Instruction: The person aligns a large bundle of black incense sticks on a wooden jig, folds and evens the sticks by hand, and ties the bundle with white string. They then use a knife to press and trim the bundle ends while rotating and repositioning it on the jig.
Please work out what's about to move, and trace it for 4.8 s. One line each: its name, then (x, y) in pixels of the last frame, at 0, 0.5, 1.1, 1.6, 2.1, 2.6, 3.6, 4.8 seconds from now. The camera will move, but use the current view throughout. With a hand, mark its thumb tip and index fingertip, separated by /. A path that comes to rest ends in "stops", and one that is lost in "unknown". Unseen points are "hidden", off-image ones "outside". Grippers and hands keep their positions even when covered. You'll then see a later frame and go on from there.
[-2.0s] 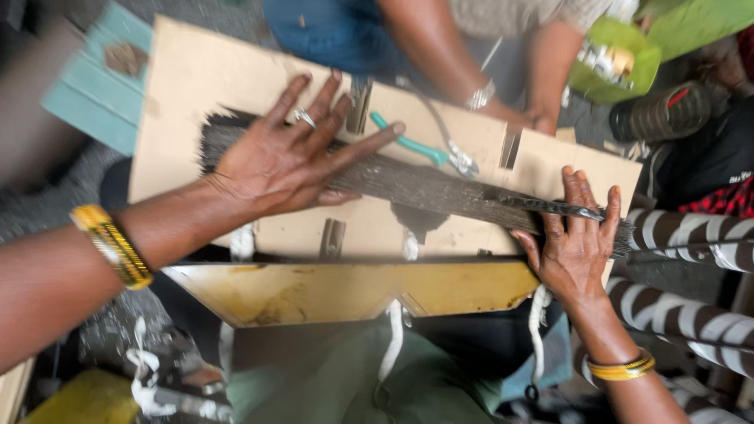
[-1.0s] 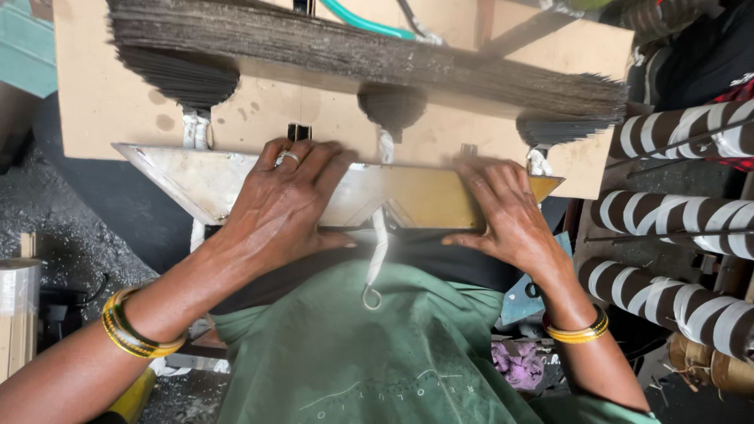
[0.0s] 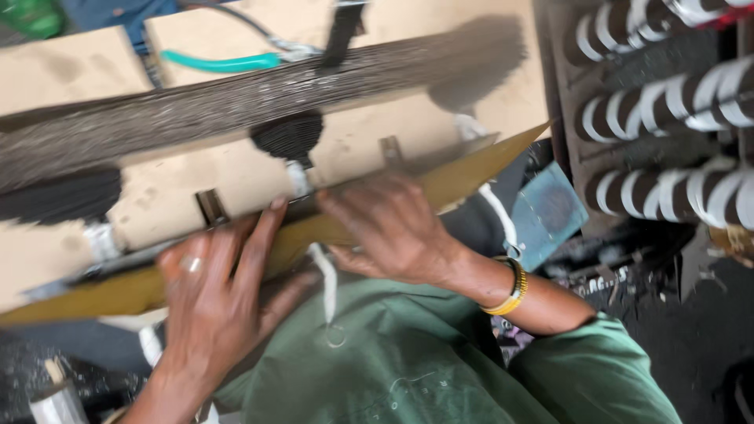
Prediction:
yellowish trapezoid metal strip: (300, 236) (330, 189) (351, 108) (282, 99) (277, 89) hidden hidden hidden
stained silver trapezoid metal strip: hidden (310, 219) (310, 219) (310, 219) (310, 219) (310, 219) (306, 214) (306, 193)
left hand: (303, 278)/(268, 204) (266, 212)/(270, 205) (307, 131)/(313, 115) (274, 110)/(271, 107) (271, 112)/(267, 103) (268, 121)/(264, 14) (310, 264)/(280, 179) (169, 228)/(164, 216)
right hand: (335, 239)/(329, 196) (525, 154)/(509, 139) (561, 52)/(546, 38) (542, 31)/(525, 10) (527, 42)/(515, 14) (436, 87)/(393, 66) (557, 97)/(657, 33) (400, 178)/(405, 165)

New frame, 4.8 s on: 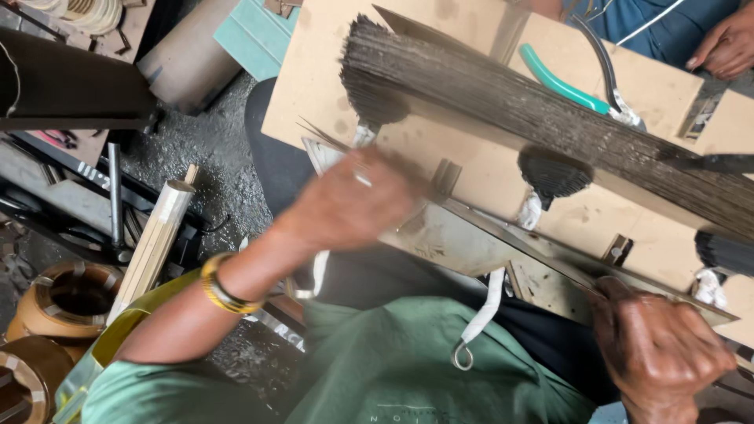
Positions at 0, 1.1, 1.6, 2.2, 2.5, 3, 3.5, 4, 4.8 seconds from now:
flat knife with black taped handle: (713, 163) (713, 163) (713, 163) (713, 163) (713, 163) outside (714, 287) (710, 285) (699, 280)
stained silver trapezoid metal strip: (501, 233) (554, 165) (540, 167) (548, 164) (546, 157) (547, 173) (553, 181) (548, 178) (554, 168)
left hand: (409, 189)/(418, 180) (306, 64)/(310, 58) (390, 129)/(397, 83) (554, 160)/(562, 155) (569, 163)/(593, 147) (572, 162)/(572, 155) (568, 154)/(574, 154) (569, 150)/(571, 155) (574, 159)/(577, 155)
right hand: (596, 289)/(612, 283) (597, 199)/(626, 188) (633, 198)/(653, 198) (629, 193)/(649, 195) (722, 186)/outside outside (699, 273)/(697, 271) (687, 267)/(683, 259) (695, 278)/(691, 271)

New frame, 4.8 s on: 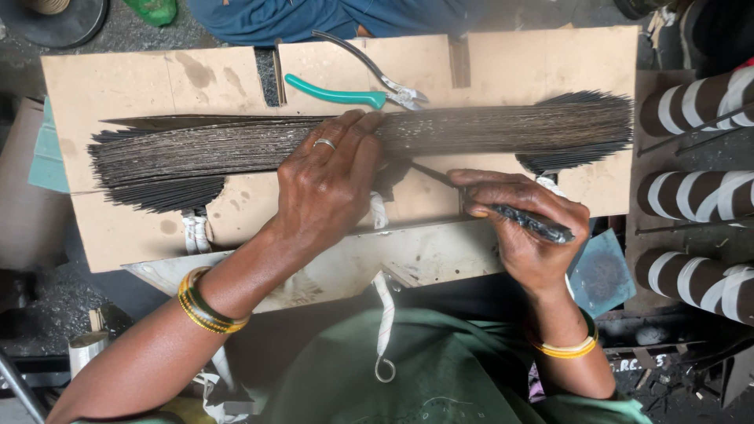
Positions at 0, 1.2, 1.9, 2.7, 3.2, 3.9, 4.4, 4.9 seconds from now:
flat knife with black taped handle: (495, 206) (494, 92) stops
shiny silver trapezoid metal strip: (371, 253) (371, 253) (371, 253) (371, 253) (371, 253) (356, 249) (365, 230) (374, 249)
left hand: (371, 150)/(368, 147) (305, 177)/(333, 96) (342, 158)/(348, 69) (346, 265)/(334, 194) (373, 285)/(354, 209) (331, 234)/(294, 179) outside (326, 268)/(311, 219)
right hand: (493, 205)/(492, 199) (487, 155)/(488, 105) (506, 131)/(514, 81) (733, 24)/outside (523, 272)/(526, 220) (408, 264)/(405, 209) (403, 263)/(401, 206) (401, 275)/(408, 214)

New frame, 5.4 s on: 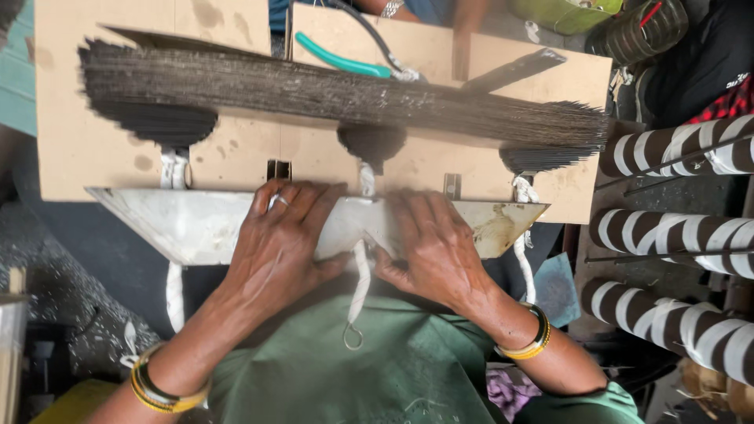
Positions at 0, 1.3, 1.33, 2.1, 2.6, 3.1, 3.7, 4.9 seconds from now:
shiny silver trapezoid metal strip: (348, 221) (402, 226) (407, 222) (464, 195) (407, 217) (402, 225) (402, 225) (399, 233)
left hand: (339, 260)/(336, 186) (331, 219)/(335, 216) (337, 214)/(339, 212) (391, 211)/(378, 195) (361, 226)/(368, 180) (534, 194)/(580, 150) (536, 201)/(585, 159) (352, 244)/(336, 220)
right hand: (380, 249)/(393, 193) (570, 243)/(558, 223) (587, 237)/(570, 216) (651, 173)/(666, 151) (541, 231)/(553, 207) (523, 227)/(552, 194) (529, 207)/(555, 181) (463, 264)/(474, 210)

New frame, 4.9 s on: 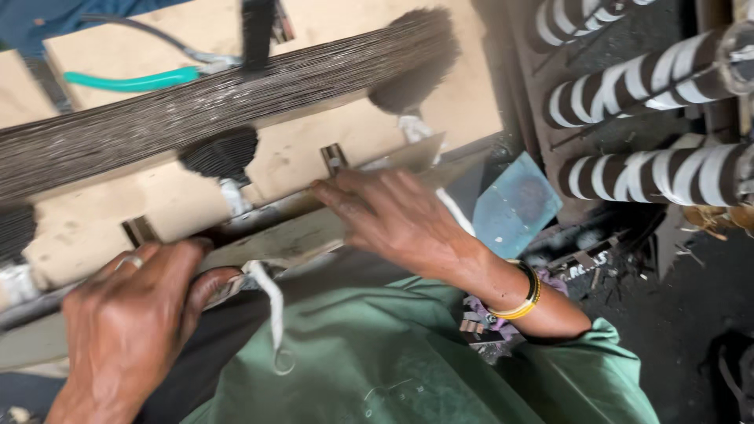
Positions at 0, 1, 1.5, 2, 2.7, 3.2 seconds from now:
flat knife with black taped handle: (257, 33) (257, 33) (257, 33) (257, 33) (257, 33) (315, 112)
shiny silver trapezoid metal strip: (247, 247) (234, 127) (190, 144) (179, 133) (148, 146) (138, 155)
left hand: (228, 269)/(193, 255) (251, 133)/(231, 143) (206, 134)/(209, 126) (166, 136)/(167, 137) (147, 133)/(125, 121) (189, 123)/(141, 122)
right hand: (358, 236)/(329, 181) (503, 16)/(478, 14) (517, 27)/(480, 15) (478, 45)/(451, 31) (309, 34)/outside (336, 97)/(344, 93)

